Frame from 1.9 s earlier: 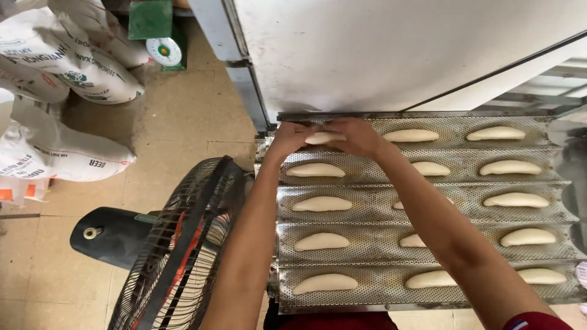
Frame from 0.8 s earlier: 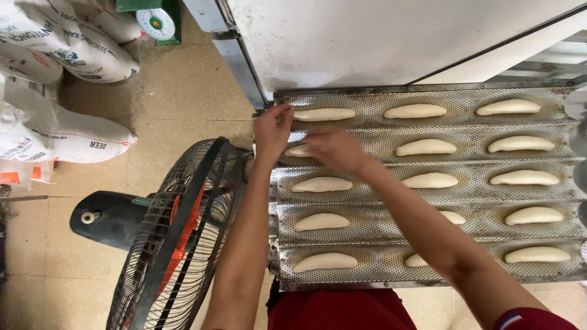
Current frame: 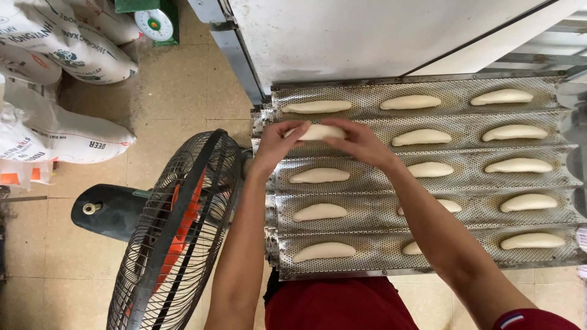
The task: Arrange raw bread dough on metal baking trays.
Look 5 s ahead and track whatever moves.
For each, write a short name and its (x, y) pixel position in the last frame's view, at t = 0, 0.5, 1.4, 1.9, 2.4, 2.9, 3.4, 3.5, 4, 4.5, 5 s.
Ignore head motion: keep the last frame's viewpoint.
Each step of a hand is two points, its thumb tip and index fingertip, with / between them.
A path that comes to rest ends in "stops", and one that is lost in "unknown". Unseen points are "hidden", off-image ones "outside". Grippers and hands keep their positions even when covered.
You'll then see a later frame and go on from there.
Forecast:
raw dough roll: (315, 132) (319, 144) (315, 135) stops
left hand: (305, 128)/(306, 123) (294, 142)/(286, 140) (312, 170)/(310, 161) (301, 172)/(299, 167) (291, 195)/(286, 189) (311, 215)/(308, 206) (299, 214)/(299, 204) (297, 214)/(298, 204) (302, 220)/(298, 212) (299, 240)/(298, 231) (329, 246)/(323, 238)
right hand: (327, 142)/(323, 125) (343, 151)/(344, 138) (329, 183)/(325, 167) (340, 179)/(340, 168) (312, 219)/(307, 210) (324, 228)/(319, 207) (335, 217)/(335, 205) (340, 218)/(339, 205) (356, 221)/(357, 211) (316, 257)/(308, 247) (342, 264)/(336, 241)

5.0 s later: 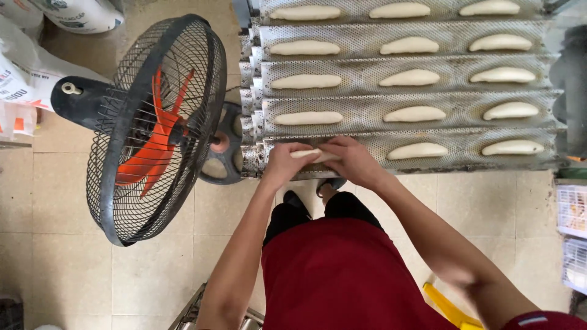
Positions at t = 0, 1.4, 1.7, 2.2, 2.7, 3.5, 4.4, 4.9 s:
raw dough roll: (400, 10) (400, 10) outside outside (423, 1) (421, 7) stops
raw dough roll: (409, 46) (409, 46) (409, 46) (409, 46) (409, 46) (417, 53) (425, 42) (422, 43)
left hand: (315, 154)/(310, 151) (336, 77)/(332, 77) outside outside outside/(384, 4) (425, 39)/(412, 42) (406, 36)/(396, 39) (420, 52)/(420, 74)
right hand: (327, 167)/(321, 145) (405, 38)/(403, 28) (399, 3)/outside outside outside (441, 50)/(434, 32) (456, 43)/(454, 34) (430, 81)/(421, 69)

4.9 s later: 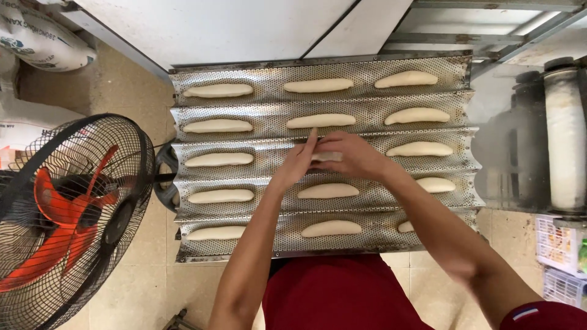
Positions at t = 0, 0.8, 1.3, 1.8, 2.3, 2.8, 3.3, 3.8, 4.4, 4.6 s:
raw dough roll: (331, 228) (331, 228) (331, 228) (331, 228) (331, 228) (331, 228) (325, 230) (323, 225) (324, 238) (335, 238)
left hand: (314, 136)/(324, 150) (314, 155)/(313, 149) (307, 154)/(296, 149) (315, 176)/(314, 181) (318, 186)/(318, 176) (303, 199)/(287, 195) (316, 223)/(316, 218) (322, 225)/(322, 213) (304, 233)/(290, 225) (306, 227)/(290, 222)
right hand: (321, 167)/(314, 154) (354, 160)/(351, 148) (358, 167)/(358, 155) (322, 204)/(311, 195) (341, 202)/(335, 182) (350, 205)/(352, 190) (319, 246)/(308, 235) (342, 239)/(337, 219) (349, 237)/(351, 222) (365, 228)/(363, 213)

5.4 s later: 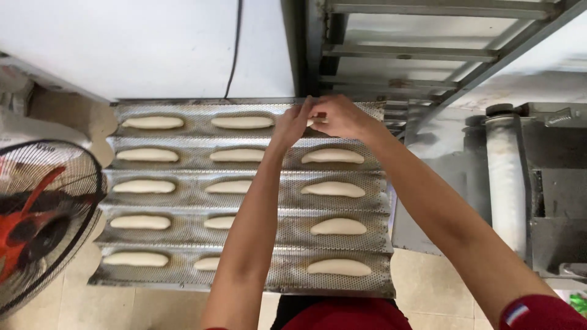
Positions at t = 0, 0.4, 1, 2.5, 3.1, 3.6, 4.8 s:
raw dough roll: (326, 120) (324, 115) (342, 122) (333, 117) stops
raw dough roll: (333, 189) (333, 189) (333, 189) (333, 189) (333, 186) (334, 176) (332, 181)
left hand: (308, 99)/(308, 107) (326, 111)/(322, 104) (320, 121)/(304, 120) (316, 153)/(312, 150) (324, 175)/(324, 183) (332, 173)/(331, 168) (332, 214)/(331, 224)
right hand: (315, 126)/(308, 118) (336, 126)/(335, 111) (362, 127)/(364, 113) (367, 161)/(368, 147) (328, 195)/(324, 185) (351, 186)/(346, 169) (337, 243)/(329, 230)

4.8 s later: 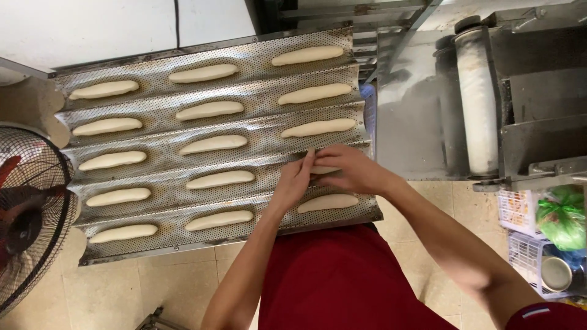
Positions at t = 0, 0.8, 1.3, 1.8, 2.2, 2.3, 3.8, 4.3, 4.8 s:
raw dough roll: (105, 89) (105, 89) (105, 89) (105, 89) (105, 89) (105, 89) (105, 89) (105, 89) (136, 108)
raw dough roll: (107, 126) (107, 126) (107, 126) (107, 126) (107, 126) (107, 126) (107, 126) (107, 126) (136, 119)
raw dough roll: (113, 159) (113, 159) (113, 159) (113, 159) (113, 159) (113, 159) (113, 159) (113, 159) (134, 146)
raw dough roll: (118, 196) (118, 196) (118, 196) (118, 196) (118, 196) (118, 196) (118, 196) (118, 196) (131, 176)
raw dough roll: (124, 233) (124, 233) (124, 233) (124, 233) (124, 233) (124, 233) (124, 233) (124, 233) (126, 212)
raw dough roll: (203, 72) (203, 72) (203, 72) (203, 72) (203, 72) (203, 72) (203, 72) (203, 72) (228, 94)
raw dough roll: (210, 109) (210, 109) (210, 109) (210, 109) (210, 109) (210, 109) (210, 109) (210, 109) (230, 119)
raw dough roll: (214, 144) (214, 144) (214, 144) (214, 144) (214, 144) (214, 144) (214, 144) (214, 144) (235, 145)
raw dough roll: (220, 180) (220, 180) (220, 180) (220, 180) (220, 180) (220, 180) (220, 180) (220, 180) (241, 178)
raw dough roll: (219, 220) (219, 220) (219, 220) (219, 220) (219, 220) (219, 220) (219, 220) (219, 220) (257, 177)
raw dough roll: (307, 55) (307, 55) (307, 55) (307, 55) (307, 55) (307, 55) (307, 55) (307, 55) (330, 67)
raw dough roll: (315, 93) (315, 93) (315, 93) (315, 93) (315, 93) (315, 93) (315, 93) (315, 93) (338, 90)
raw dough roll: (318, 127) (318, 127) (318, 127) (318, 127) (318, 127) (318, 127) (318, 127) (318, 127) (347, 119)
raw dough roll: (326, 167) (321, 165) (321, 167) (315, 171) (315, 171) (315, 171) (315, 171) (315, 171) (352, 156)
raw dough roll: (327, 203) (327, 203) (327, 203) (316, 212) (313, 208) (314, 208) (327, 219) (327, 219) (356, 193)
perforated metal baguette tray: (218, 145) (218, 145) (218, 145) (218, 145) (218, 145) (218, 145) (235, 161) (235, 174) (243, 137)
left hand: (314, 156)/(315, 167) (299, 169)/(298, 164) (293, 182)/(291, 173) (305, 208)/(307, 205) (307, 218)/(306, 202) (303, 217)/(305, 207) (206, 264)/(194, 270) (199, 280)/(208, 284) (175, 316)/(182, 305)
right hand: (322, 181)/(312, 170) (351, 163)/(351, 154) (340, 186)/(339, 175) (318, 233)/(307, 217) (332, 224)/(325, 205) (334, 218)/(330, 201) unknown

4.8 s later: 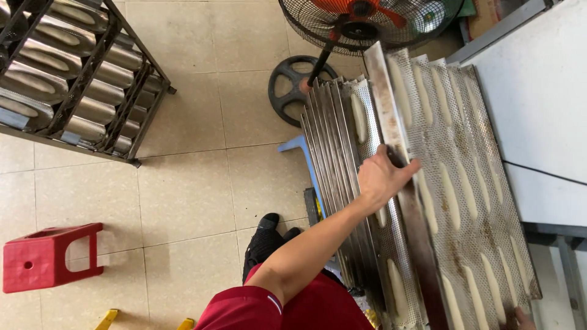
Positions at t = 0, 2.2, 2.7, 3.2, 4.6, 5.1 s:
raw dough roll: (475, 101) (488, 99) (417, 54) outside hidden hidden
raw dough roll: (459, 97) (459, 101) (387, 67) (194, 20) hidden hidden
raw dough roll: (442, 95) (433, 101) (359, 78) (167, 48) hidden hidden
raw dough roll: (424, 93) (404, 101) (326, 94) (141, 82) hidden hidden
raw dough roll: (401, 90) (374, 102) (292, 110) (113, 121) hidden hidden
raw dough roll: (496, 179) (525, 179) (479, 134) (316, 42) hidden hidden
raw dough roll: (482, 182) (495, 184) (451, 156) (300, 77) hidden hidden
raw dough roll: (468, 188) (464, 187) (419, 172) (282, 110) hidden hidden
raw dough roll: (450, 195) (432, 189) (386, 188) (265, 146) hidden hidden
raw dough roll: (427, 202) (393, 187) (342, 202) (229, 185) hidden hidden
raw dough roll: (521, 266) hidden hidden (415, 97) hidden hidden
raw dough roll: (509, 275) hidden hidden (405, 134) hidden hidden
raw dough roll: (493, 286) hidden hidden (379, 160) hidden hidden
raw dough roll: (476, 295) hidden hidden (347, 190) hidden hidden
perforated metal baguette tray: (463, 191) (457, 188) (403, 150) (292, 118) (89, 2) hidden
left hand: (419, 162)/(387, 155) (372, 133)/(372, 136) (305, 164)/(303, 162) (152, 172)/(172, 162) outside unknown

